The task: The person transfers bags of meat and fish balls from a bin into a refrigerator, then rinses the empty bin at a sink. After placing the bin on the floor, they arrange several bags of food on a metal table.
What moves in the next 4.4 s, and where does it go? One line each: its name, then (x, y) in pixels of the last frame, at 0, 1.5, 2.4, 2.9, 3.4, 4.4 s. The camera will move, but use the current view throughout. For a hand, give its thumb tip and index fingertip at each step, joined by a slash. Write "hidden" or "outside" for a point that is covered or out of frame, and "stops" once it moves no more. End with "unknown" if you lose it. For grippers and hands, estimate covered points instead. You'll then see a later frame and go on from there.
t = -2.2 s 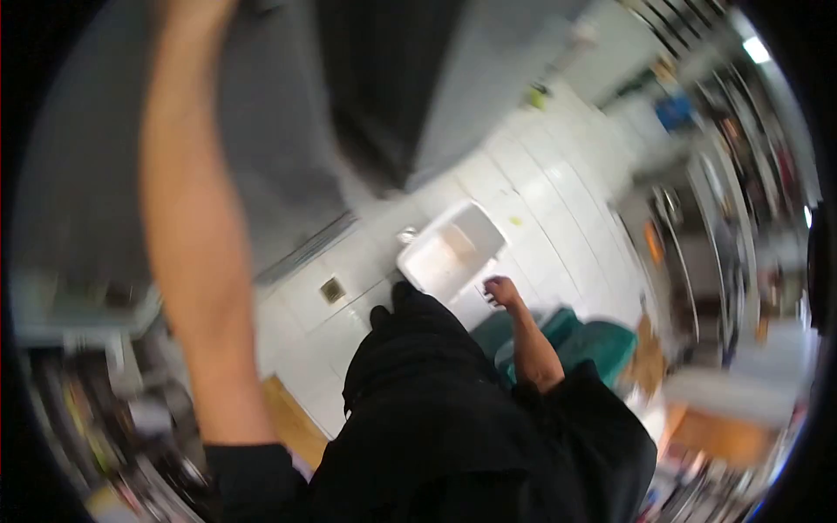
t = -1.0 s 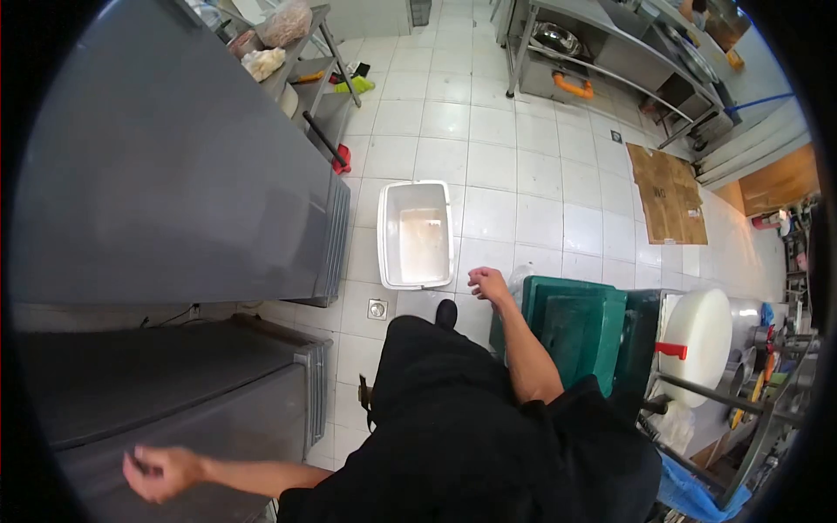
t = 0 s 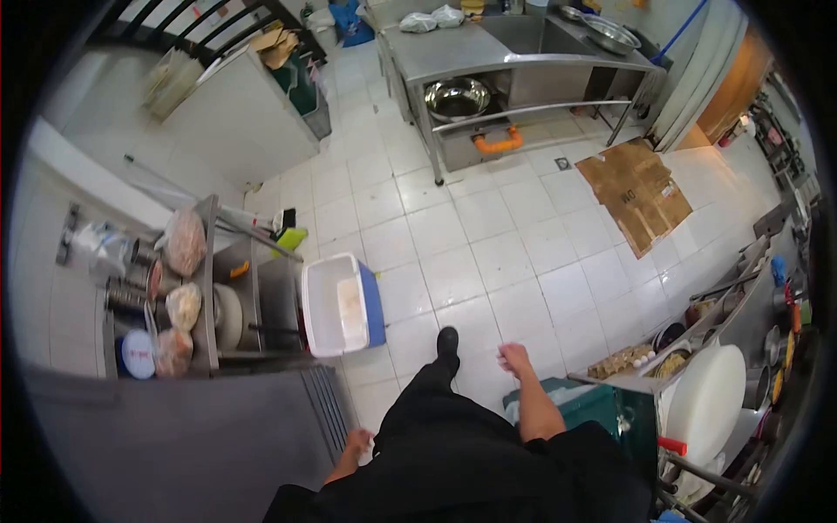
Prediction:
left hand: (366, 435)/(373, 434) (504, 51)/(487, 44) (498, 31)/(484, 26) (535, 52)/(530, 49) (533, 36)/(532, 39) (434, 179)/(438, 182)
right hand: (500, 348)/(499, 351) (573, 70)/(572, 75) (515, 8)/(516, 7) (520, 28)/(517, 28) (535, 22)/(531, 24) (369, 146)/(366, 148)

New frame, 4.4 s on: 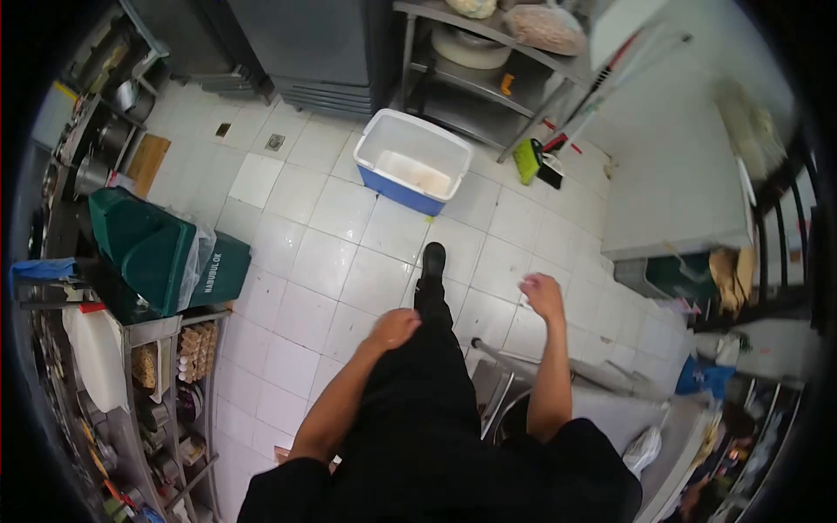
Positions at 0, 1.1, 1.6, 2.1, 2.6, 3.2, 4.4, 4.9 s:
blue and white cooler bin: (412, 162) (383, 164) (323, 356) outside outside outside outside outside
left hand: (417, 321)/(413, 323) (412, 357)/(413, 357) (405, 455)/(394, 458) outside outside outside outside outside
right hand: (525, 283)/(528, 279) (386, 156)/(390, 153) (328, 376)/(318, 366) unknown

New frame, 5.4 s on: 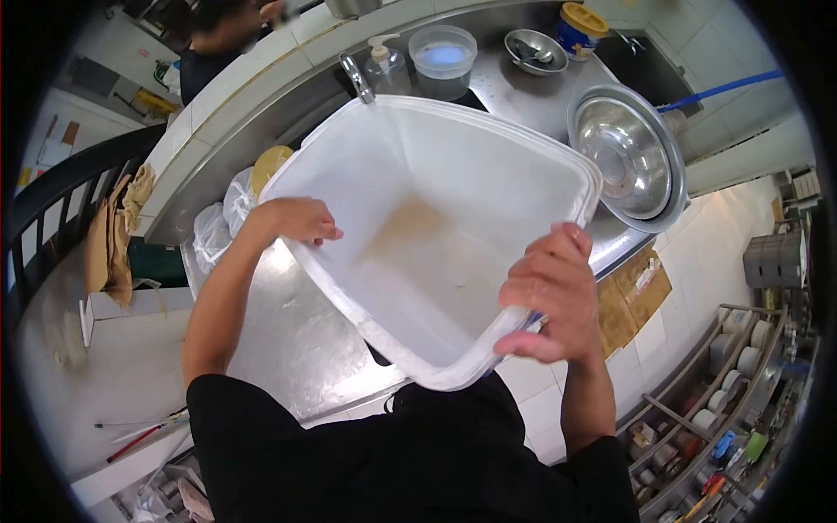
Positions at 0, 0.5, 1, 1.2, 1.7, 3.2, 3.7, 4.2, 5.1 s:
blue and white cooler bin: (429, 238) (438, 225) (492, 232) (521, 292) (587, 439) hidden (570, 409) (623, 472) (548, 395)
left hand: (337, 236)/(324, 239) (336, 171)/(334, 150) (377, 146)/(382, 100) (373, 164)/(383, 118) (463, 319)/(463, 259) unknown
right hand: (491, 345)/(515, 302) (462, 339)/(484, 284) (504, 385)/(532, 341) (552, 470)/(597, 409) (620, 511)/(622, 484) unknown

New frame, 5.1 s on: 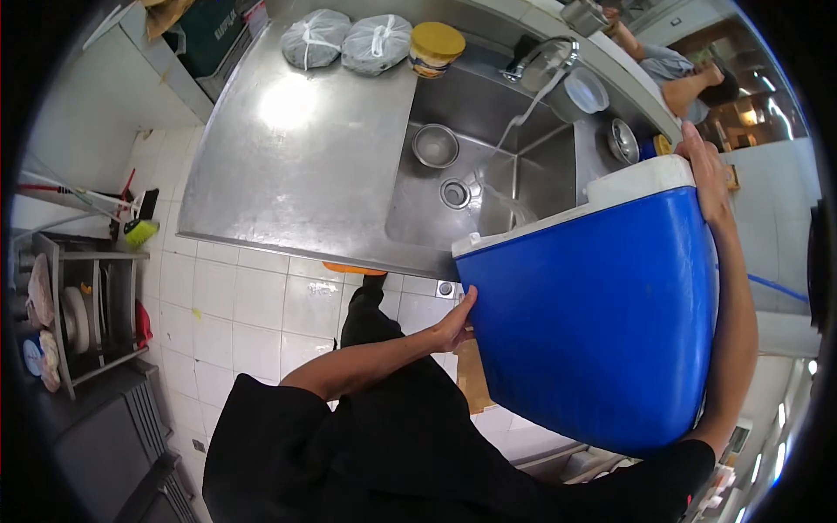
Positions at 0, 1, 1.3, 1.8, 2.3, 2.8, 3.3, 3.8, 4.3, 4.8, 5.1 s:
blue and white cooler bin: (591, 307) (602, 264) (642, 246) (586, 191) (602, 127) (607, 128) (610, 141) (612, 148) (610, 145) (579, 218) (603, 323)
left hand: (471, 284)/(490, 297) (474, 261)/(499, 292) (478, 229)/(496, 254) (462, 117)/(463, 135) (545, 76)/(549, 79) (537, 114)/(541, 119) (563, 114)/(549, 115) (564, 118)/(559, 120) (526, 102)/(522, 101) (490, 66)/(492, 61) (550, 123)/(567, 99)
right hand: (692, 128)/(686, 162) (652, 77)/(663, 122) (767, 108)/(751, 146) (693, 185)/(682, 199) (591, 172)/(609, 178) (593, 178)/(609, 190) (585, 205)/(610, 196) (573, 200)/(601, 193) (572, 184)/(597, 182) (616, 325)/(649, 296) (558, 441)/(583, 437)

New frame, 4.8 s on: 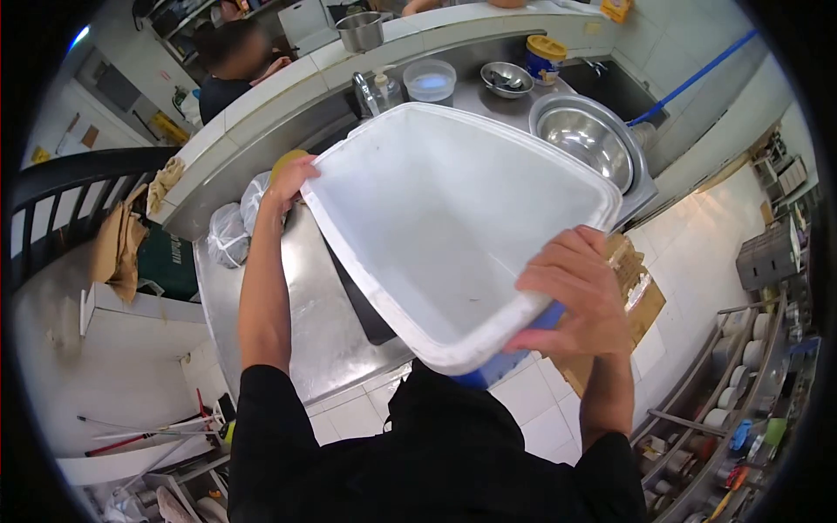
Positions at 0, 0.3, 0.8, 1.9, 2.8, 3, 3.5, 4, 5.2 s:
blue and white cooler bin: (458, 238) (527, 333) (571, 372) (638, 383) (565, 287) (507, 252) (467, 196) (471, 192) (582, 485)
chrome sink faucet: (365, 94) (365, 94) (365, 94) (365, 94) (365, 94) (365, 94) (365, 94) (367, 98) (395, 287)
left hand: (319, 173)/(323, 162) (326, 234)/(332, 187) (384, 218)/(391, 181) (437, 285)/(483, 269) (464, 331)/(499, 336) (446, 329)/(457, 332) (403, 144)/(408, 141) (380, 137)/(367, 124) (538, 324)/(507, 301)
right hand: (514, 344)/(531, 288) (592, 436)/(607, 426) (603, 475)/(633, 446) (689, 502)/(726, 446) (498, 161)/(516, 117) (460, 130)/(484, 101) (451, 116)/(465, 86) (433, 90)/(470, 90) outside/(671, 500)

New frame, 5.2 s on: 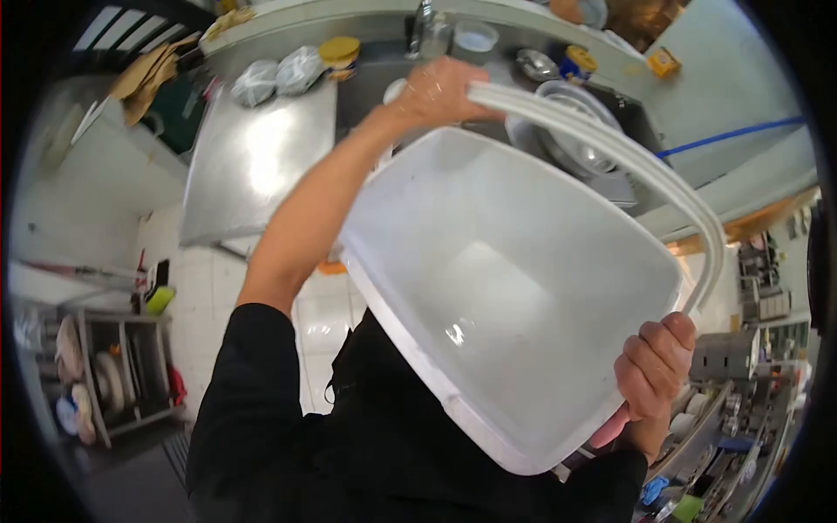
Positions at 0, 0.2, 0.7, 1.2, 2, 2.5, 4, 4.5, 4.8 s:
blue and white cooler bin: (510, 294) (447, 307) (277, 371) (202, 399) (175, 361) (170, 354) stops
clear bag of chopped pink meat: (68, 348) (68, 348) (68, 348) (68, 348) (68, 348) (68, 348) (69, 328) stops
left hand: (492, 120)/(473, 99) (358, 150)/(352, 137) (226, 379)/(222, 373) (212, 490)/(205, 489) (270, 446)/(276, 435) (174, 415)/(186, 412) (184, 428)/(191, 426) (108, 399)/(109, 401) (83, 368)/(76, 366)
right hand: (593, 405)/(632, 361) (602, 451)/(626, 418) (245, 398)/(234, 384) (168, 397)/(167, 395) (159, 359)/(161, 359) (154, 374)/(154, 377) (64, 327)/(56, 313) (46, 324)/(44, 321) (43, 329)/(42, 322)

